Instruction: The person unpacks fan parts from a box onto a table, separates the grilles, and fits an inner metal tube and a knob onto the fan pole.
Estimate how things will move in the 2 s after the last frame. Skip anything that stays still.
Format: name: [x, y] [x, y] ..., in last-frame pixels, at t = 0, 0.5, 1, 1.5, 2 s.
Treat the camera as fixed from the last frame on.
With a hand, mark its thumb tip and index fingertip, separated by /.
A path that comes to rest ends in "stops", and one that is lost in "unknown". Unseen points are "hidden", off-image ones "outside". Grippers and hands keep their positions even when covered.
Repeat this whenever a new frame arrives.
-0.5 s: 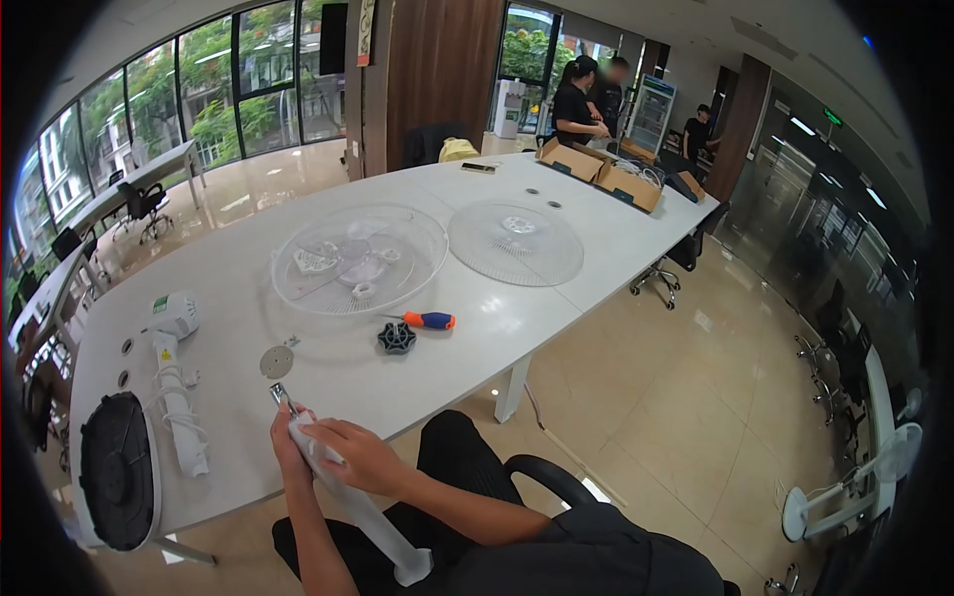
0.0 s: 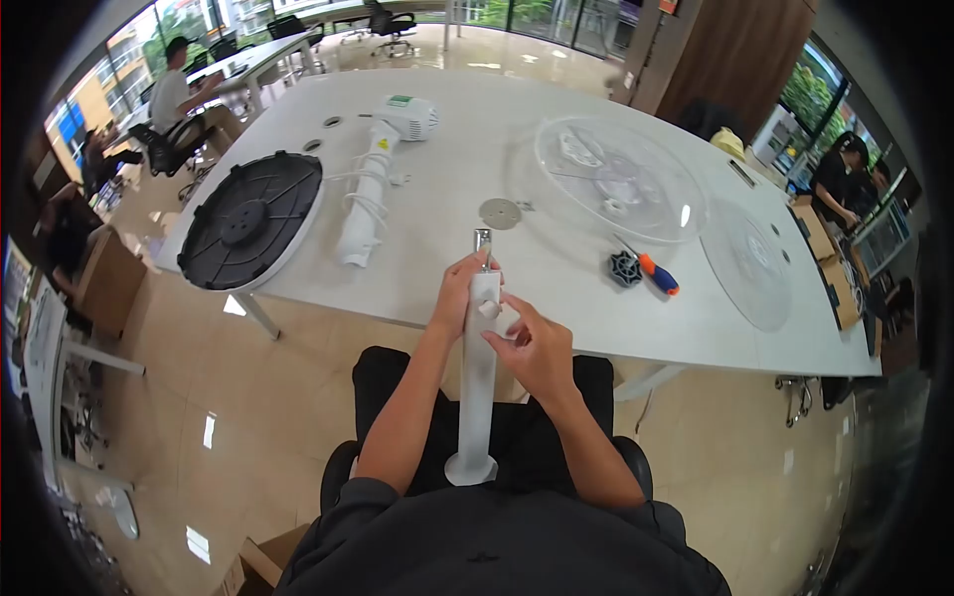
white fan pole with metal inner tube: [479, 372] [455, 383] [447, 395] [444, 395] [448, 385]
small white knob: [489, 308] [467, 316] [462, 307] stops
left hand: [480, 251]/[495, 269] [460, 258]/[475, 276] [445, 258]/[461, 277] stops
right hand: [501, 335]/[502, 300] [461, 320]/[471, 293] [462, 327]/[470, 299] [449, 321]/[452, 295] [452, 325]/[454, 300]

